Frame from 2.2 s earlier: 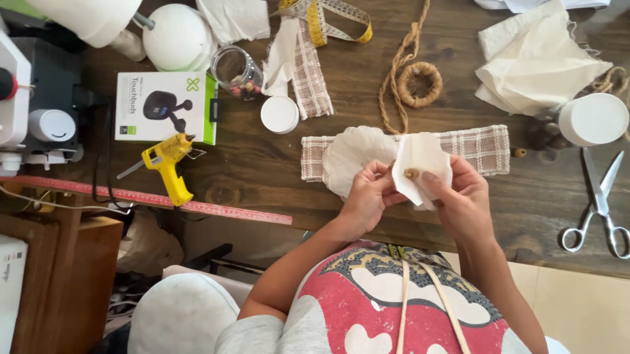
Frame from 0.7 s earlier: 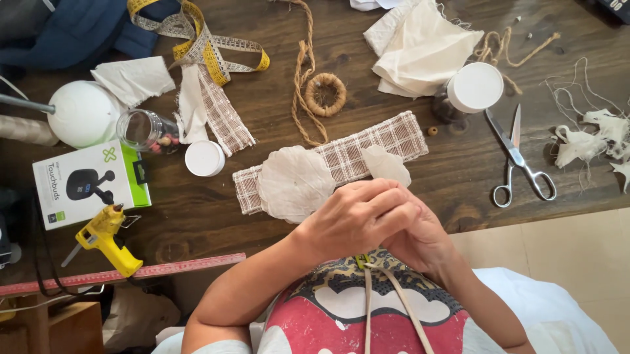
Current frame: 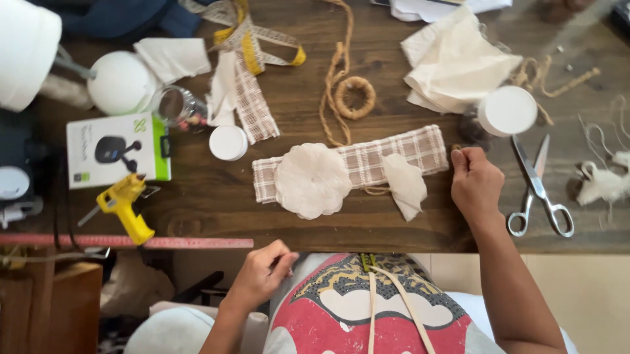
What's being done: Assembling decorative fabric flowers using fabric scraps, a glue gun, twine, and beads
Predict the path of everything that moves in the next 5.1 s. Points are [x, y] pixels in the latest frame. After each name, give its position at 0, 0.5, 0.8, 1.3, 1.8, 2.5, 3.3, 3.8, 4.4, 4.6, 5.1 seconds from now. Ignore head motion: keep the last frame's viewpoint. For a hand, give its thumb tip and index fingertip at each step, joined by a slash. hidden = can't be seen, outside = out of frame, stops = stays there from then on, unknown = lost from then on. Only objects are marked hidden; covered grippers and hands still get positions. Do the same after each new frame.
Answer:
wooden bead on twine: [378, 190] [378, 190] [375, 190] hidden hidden hidden [322, 185] [321, 186] hidden hidden hidden
folded cream fabric petal layer: [405, 184] [397, 189] [394, 177] [400, 180] [398, 185] [372, 187] [346, 170] stops
left hand: [294, 256]/[286, 267] [262, 295]/[262, 273] [251, 266]/[270, 255] [383, 197]/[389, 187] [380, 190]/[380, 192] [338, 197]/[336, 191] [290, 187]/[282, 187] [294, 183]/[287, 182] [299, 184]/[291, 182] [298, 182]/[291, 182] [284, 191]/[291, 175]
right hand: [458, 153]/[462, 157] [410, 191]/[404, 177] [382, 195]/[396, 171] [390, 190]/[392, 189] [394, 193]/[399, 187] [343, 198]/[337, 192] [322, 190]/[317, 188] [322, 192]/[321, 188] [316, 188]/[314, 186] [314, 188]/[311, 188] [317, 187]/[316, 185]

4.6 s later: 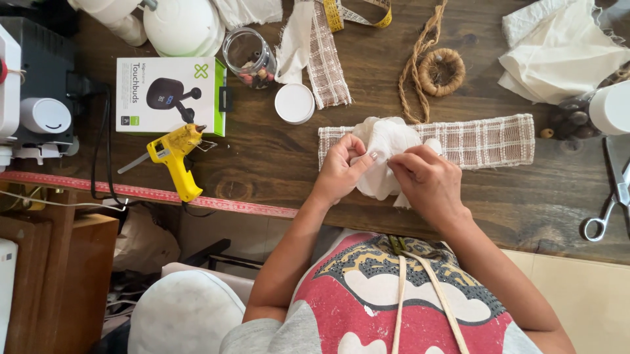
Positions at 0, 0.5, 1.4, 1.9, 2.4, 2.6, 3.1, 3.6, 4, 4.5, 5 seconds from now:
folded cream fabric petal layer: [431, 148] [430, 146] [430, 146] [431, 147] [431, 148] [431, 148] [429, 148] [430, 149] [422, 148] [410, 166] [408, 183]
scalloped cream fabric flower cutout: [384, 154] [385, 154] [386, 149] [384, 151] [380, 160] [384, 160] [383, 158] [383, 159] [380, 151] [379, 143] [381, 149]
left hand: [373, 154]/[364, 153] [358, 162]/[369, 145] [393, 166]/[372, 172] [371, 169]/[367, 177] [370, 155]/[369, 158] [375, 155]/[377, 155] [362, 161]/[371, 154] [373, 162]/[371, 162] [366, 158]/[365, 152] [381, 156]/[365, 158] [391, 158]/[384, 139]
right hand: [394, 162]/[393, 162] [393, 161]/[393, 160] [389, 159]/[392, 158] [390, 159]/[391, 160] [385, 160]/[388, 156] [386, 163]/[388, 157] [388, 167]/[389, 157] [392, 163]/[391, 156] [386, 170]/[390, 156] [404, 146]/[409, 134] [421, 164]/[421, 167]

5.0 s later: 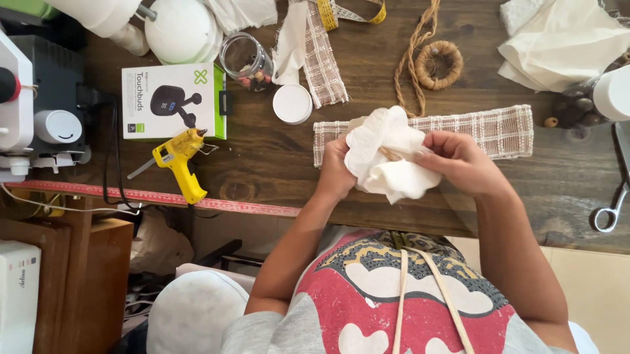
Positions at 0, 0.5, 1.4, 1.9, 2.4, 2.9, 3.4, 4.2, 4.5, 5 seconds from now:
wooden bead on twine: [390, 154] [415, 154] [408, 165] [408, 165] [408, 179] [418, 181] [413, 178] [407, 173] [402, 177] [395, 181]
folded cream fabric petal layer: [405, 178] [416, 160] [415, 142] [416, 146] [411, 143] [406, 150] [404, 157] [414, 167] [416, 172] [410, 174]
scalloped cream fabric flower cutout: [376, 145] [384, 160] [401, 178] [393, 176] [415, 156] [419, 159] [398, 170] [396, 187] [385, 182] [382, 187]
left hand: [386, 154]/[379, 135] [398, 172]/[395, 157] [405, 183]/[405, 177] [404, 182]/[406, 182] [404, 186]/[407, 186] [423, 201]/[416, 182] [419, 184]/[417, 189] [409, 180]/[408, 183] [411, 183]/[409, 186] [405, 184]/[404, 186]
right hand: [416, 159]/[417, 162] [471, 157]/[426, 154] [436, 179]/[466, 147] [418, 199]/[407, 184] [424, 166]/[440, 179] [426, 166]/[435, 173] [425, 169]/[431, 170] [423, 190]/[421, 192] [416, 200]/[406, 207] [394, 184]/[396, 175]

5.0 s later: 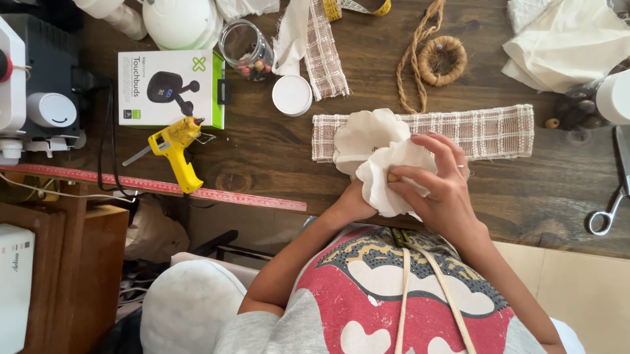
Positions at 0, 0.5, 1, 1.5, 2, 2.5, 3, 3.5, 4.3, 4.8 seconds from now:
wooden bead on twine: [393, 177] [387, 175] [391, 160] [392, 157] [394, 170] [389, 176] [396, 181] [386, 173] stops
folded cream fabric petal layer: [408, 170] [399, 170] [393, 157] [394, 156] [397, 168] [392, 166] [398, 182] [395, 175] [392, 175] [387, 169]
scalloped cream fabric flower cutout: [379, 183] [371, 181] [386, 174] [388, 173] [388, 180] [376, 186] [385, 195] [380, 189] [373, 185] [368, 177]
left hand: [403, 180]/[402, 182] [390, 184]/[390, 186] [395, 179]/[395, 180] [394, 181]/[395, 181] [392, 183]/[393, 183] [389, 184]/[391, 184] [387, 183]/[389, 181] [381, 180]/[383, 178] [378, 180]/[381, 177] [386, 183]/[390, 180]
right hand: [391, 180]/[394, 171] [389, 185]/[398, 169] [405, 187]/[405, 185] [397, 190]/[413, 190] [423, 180]/[421, 178] [397, 181]/[387, 172] [387, 159]/[389, 156] [392, 172]/[387, 158] [397, 163]/[394, 156] [364, 208]/[378, 152]

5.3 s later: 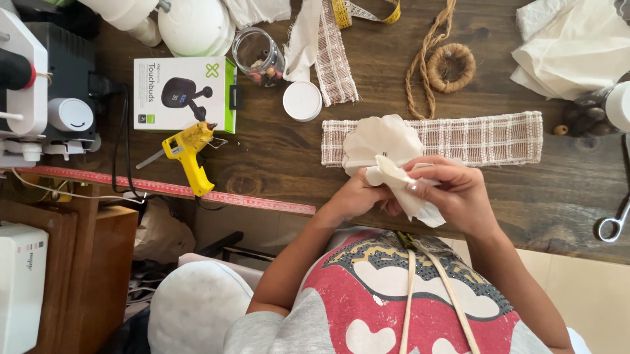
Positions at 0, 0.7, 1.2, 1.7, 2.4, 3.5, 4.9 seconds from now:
wooden bead on twine: [398, 177] [402, 179] [407, 187] [409, 185] hidden hidden hidden
folded cream fabric petal layer: [405, 183] [421, 182] [425, 183] [429, 184] [431, 181] [421, 189] [405, 172]
scalloped cream fabric flower cutout: [399, 189] [396, 191] [401, 196] [401, 193] [406, 192] [387, 180] [383, 168]
left hand: [396, 192]/[401, 199] [403, 185]/[415, 184] [396, 195]/[407, 194] [401, 192]/[406, 191] [398, 185]/[394, 194] [391, 193]/[393, 190] [388, 186]/[386, 174]
right hand: [406, 187]/[407, 177] [437, 179]/[408, 175] [424, 193]/[412, 165] [419, 192]/[415, 182] [412, 191]/[413, 179] [417, 195]/[399, 193] [399, 184]/[414, 174]

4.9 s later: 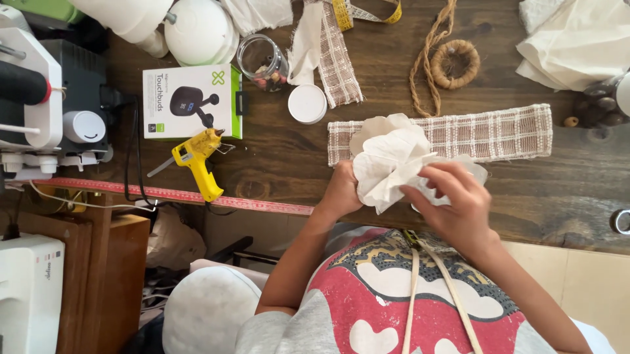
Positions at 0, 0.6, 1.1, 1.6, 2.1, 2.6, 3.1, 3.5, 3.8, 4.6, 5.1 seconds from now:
wooden bead on twine: hidden hidden hidden hidden [453, 151] [495, 144] [476, 151] [492, 147] [501, 141] [498, 154] [459, 154]
folded cream fabric petal layer: [409, 172] [434, 157] [424, 143] [437, 145] [440, 139] [468, 137] [463, 134] [450, 152] [458, 140] [396, 106] [383, 107]
scalloped cream fabric flower cutout: [387, 169] [405, 165] [411, 140] [422, 135] [434, 128] [458, 127] [449, 129] [440, 158] [446, 149] [396, 116] [382, 117]
left hand: [393, 187]/[390, 174] [371, 159]/[378, 159] [415, 158]/[421, 135] [429, 164]/[434, 143] [417, 146]/[433, 128] [433, 138]/[469, 127] [459, 148]/[451, 147] [452, 154]/[452, 149] [437, 149]/[430, 103] [401, 110]/[381, 75] [447, 151]/[449, 149]
right hand: [403, 184]/[418, 173] [426, 176]/[438, 167] [418, 164]/[426, 153] [429, 162]/[439, 151] [447, 157]/[459, 144] [485, 146]/[499, 136] [464, 157]/[480, 142] [488, 148]/[499, 141] [504, 145]/[506, 133] [508, 158]/[498, 150] [465, 161]/[466, 148]

